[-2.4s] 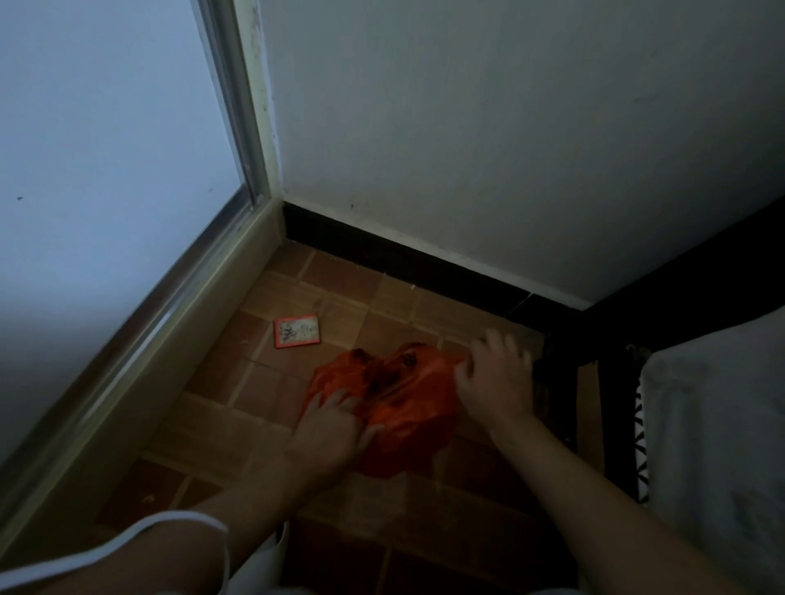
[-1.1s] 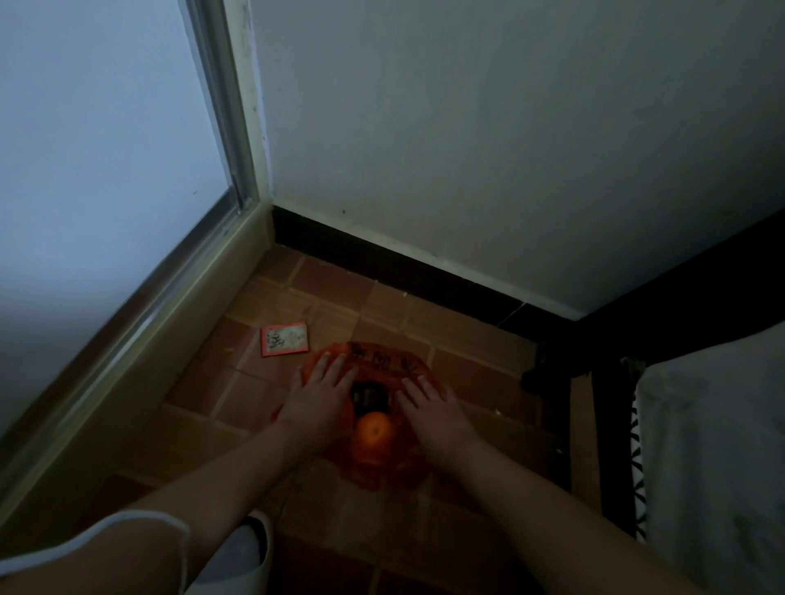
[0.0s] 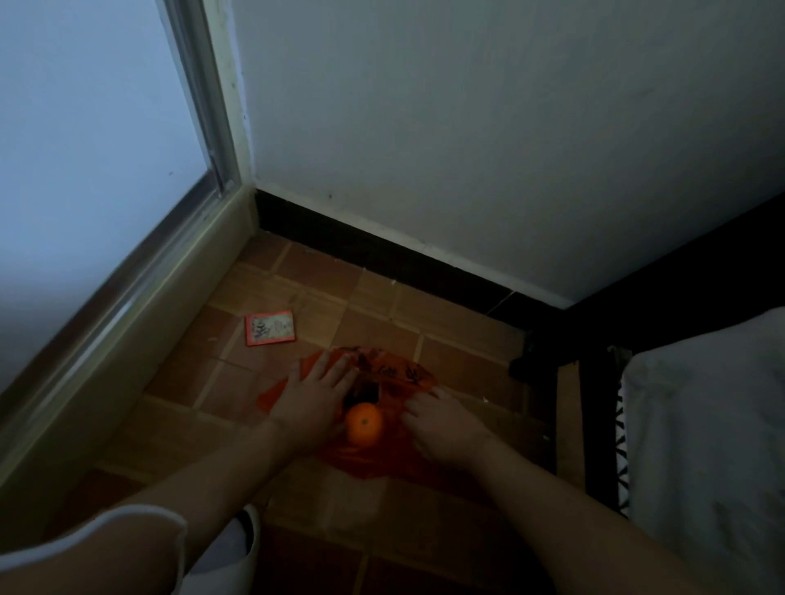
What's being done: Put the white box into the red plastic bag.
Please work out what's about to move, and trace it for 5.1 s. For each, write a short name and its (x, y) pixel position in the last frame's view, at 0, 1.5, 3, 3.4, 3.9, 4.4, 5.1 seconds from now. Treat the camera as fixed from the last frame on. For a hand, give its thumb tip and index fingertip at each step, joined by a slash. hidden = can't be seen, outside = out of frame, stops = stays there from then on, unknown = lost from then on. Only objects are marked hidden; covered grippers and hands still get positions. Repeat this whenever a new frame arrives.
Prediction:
red plastic bag: (372, 411) (360, 407) (382, 412) (375, 409) (403, 330) (401, 340) (440, 212)
small red and white card box: (270, 328) (277, 340) (423, 355) stops
left hand: (350, 422)/(357, 364) (267, 367)/(263, 345) (322, 379)/(324, 341) (313, 361)/(311, 355) (328, 246)/(333, 239) (325, 284)/(320, 284) (363, 62)/(350, 79)
right hand: (413, 437)/(407, 418) (433, 413)/(421, 377) (428, 428)/(438, 401) (457, 389)/(456, 402) (530, 254)/(522, 269) (493, 296)/(489, 312) (582, 211)/(565, 218)

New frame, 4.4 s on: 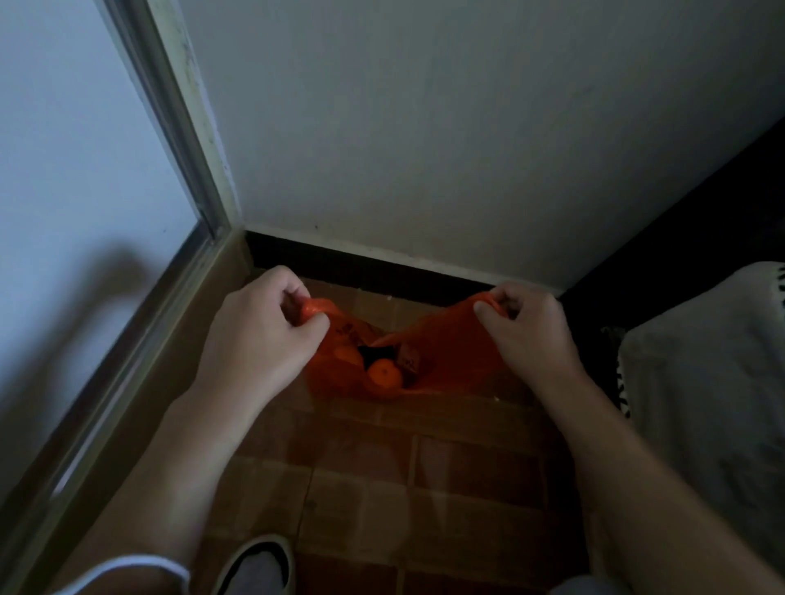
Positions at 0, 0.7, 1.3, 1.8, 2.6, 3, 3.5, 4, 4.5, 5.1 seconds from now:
red plastic bag: (399, 353) (409, 234) hidden hidden hidden hidden hidden hidden hidden hidden
left hand: (320, 312)/(315, 313) (320, 118)/(312, 132) unknown
right hand: (479, 298)/(478, 314) (540, 211)/(525, 219) unknown

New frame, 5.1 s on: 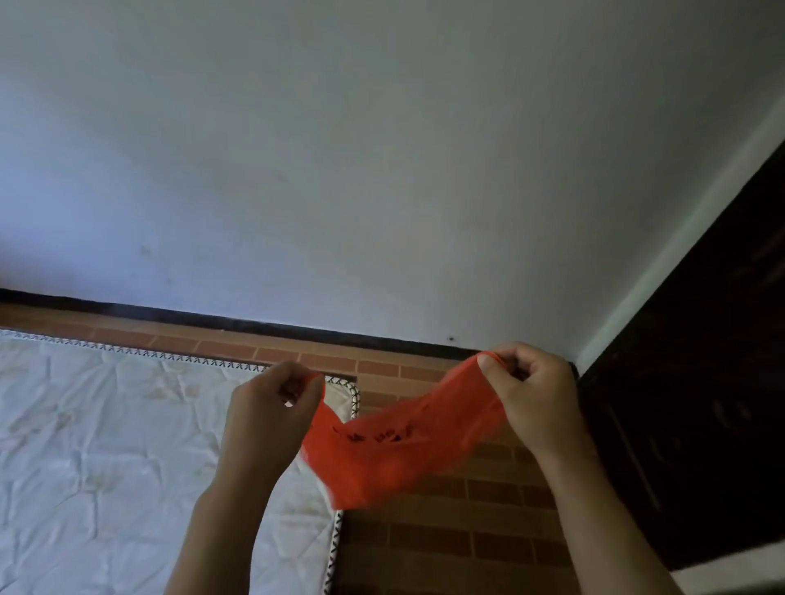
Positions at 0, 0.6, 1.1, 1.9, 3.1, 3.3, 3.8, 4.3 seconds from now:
red plastic bag: (399, 442) (440, 373) (460, 304) (456, 236) (383, 167) (372, 168) (345, 171) (290, 154)
left hand: (318, 383)/(318, 390) (379, 310)/(379, 310) (415, 259)/(417, 259) (429, 202)/(431, 201) (356, 151)/(357, 148) (347, 151)/(348, 152) (317, 156)/(320, 153) (255, 140)/(256, 138)
right hand: (484, 350)/(478, 364) (512, 298)/(507, 307) (513, 240)/(510, 244) (485, 201)/(484, 203) (384, 149)/(383, 147) (367, 153)/(365, 152) (337, 152)/(337, 148) (280, 134)/(279, 131)

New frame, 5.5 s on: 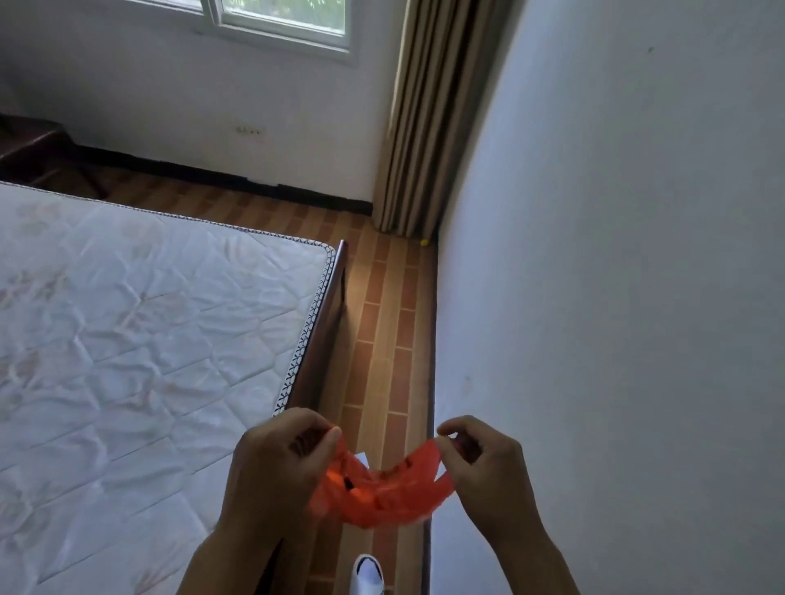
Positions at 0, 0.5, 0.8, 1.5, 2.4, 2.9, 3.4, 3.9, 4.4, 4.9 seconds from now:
red plastic bag: (383, 488) (385, 431) (376, 486) (374, 500) (377, 526) (372, 528) (374, 525) (372, 526) (375, 517) (372, 526)
left hand: (337, 434)/(334, 439) (354, 440)/(347, 443) (352, 466)/(345, 468) (352, 500)/(347, 498) (360, 512)/(376, 506) (367, 514)/(373, 498) (365, 513)/(367, 489) (360, 502)/(367, 492) (352, 495)/(358, 483) (361, 511)/(376, 498)
right hand: (437, 441)/(435, 437) (437, 430)/(430, 427) (422, 464)/(416, 460) (404, 506)/(399, 506) (403, 504)/(399, 493) (375, 547)/(382, 510) (363, 540)/(375, 508) (372, 524)/(377, 515) (405, 505)/(399, 503) (381, 518)/(386, 496)

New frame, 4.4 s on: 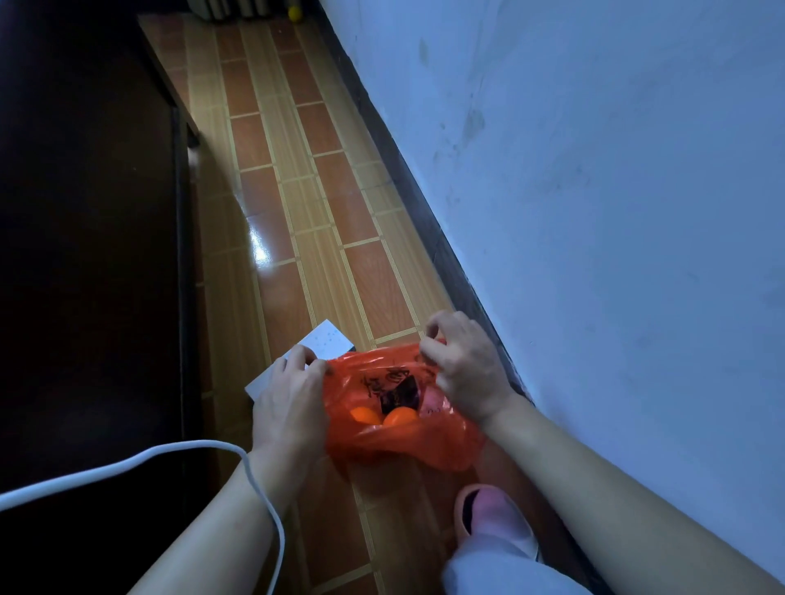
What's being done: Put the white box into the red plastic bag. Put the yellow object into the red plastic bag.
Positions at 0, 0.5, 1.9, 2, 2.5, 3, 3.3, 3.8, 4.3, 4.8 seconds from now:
red plastic bag: (395, 405) (398, 429) (397, 413) (397, 412) (404, 413) (396, 407) (395, 411) (399, 411) (409, 431) (404, 418)
white Anker box: (302, 356) (302, 356) (302, 356) (302, 356) (302, 356) (302, 356) (304, 363) (295, 353) (395, 351) (416, 400)
left hand: (323, 391)/(325, 363) (359, 413)/(380, 372) (371, 441)/(353, 364) (369, 445)/(350, 360) (378, 437)/(345, 371) (318, 355)/(316, 343) (288, 419)/(261, 366) (290, 405)/(261, 371) (369, 388)/(364, 321) (343, 390)/(331, 356)
right hand: (449, 351)/(434, 353) (411, 405)/(400, 358) (411, 443)/(406, 360) (409, 440)/(409, 350) (406, 415)/(409, 353) (405, 418)/(408, 365) (403, 396)/(401, 361) (418, 387)/(404, 356) (444, 377)/(420, 311) (461, 400)/(441, 368)

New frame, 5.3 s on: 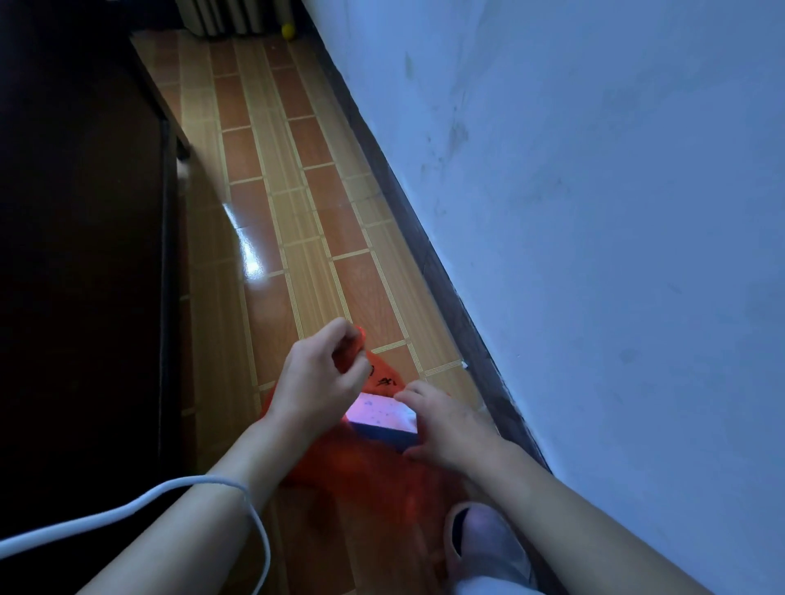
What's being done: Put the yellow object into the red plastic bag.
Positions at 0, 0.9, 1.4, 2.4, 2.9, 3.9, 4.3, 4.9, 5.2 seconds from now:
red plastic bag: (362, 448) (370, 414) (378, 379) (370, 355) outside hidden hidden hidden hidden
white Anker box: (384, 417) (366, 376) (366, 376) (366, 376) (366, 376) (366, 376) (366, 376) (366, 376) hidden
left hand: (363, 353)/(358, 353) (319, 312)/(312, 321) (321, 313)/(301, 335) (291, 285)/(283, 301) unknown
right hand: (402, 453)/(392, 397) (434, 328)/(431, 328) (446, 322)/(433, 314) (458, 279)/(454, 283) unknown

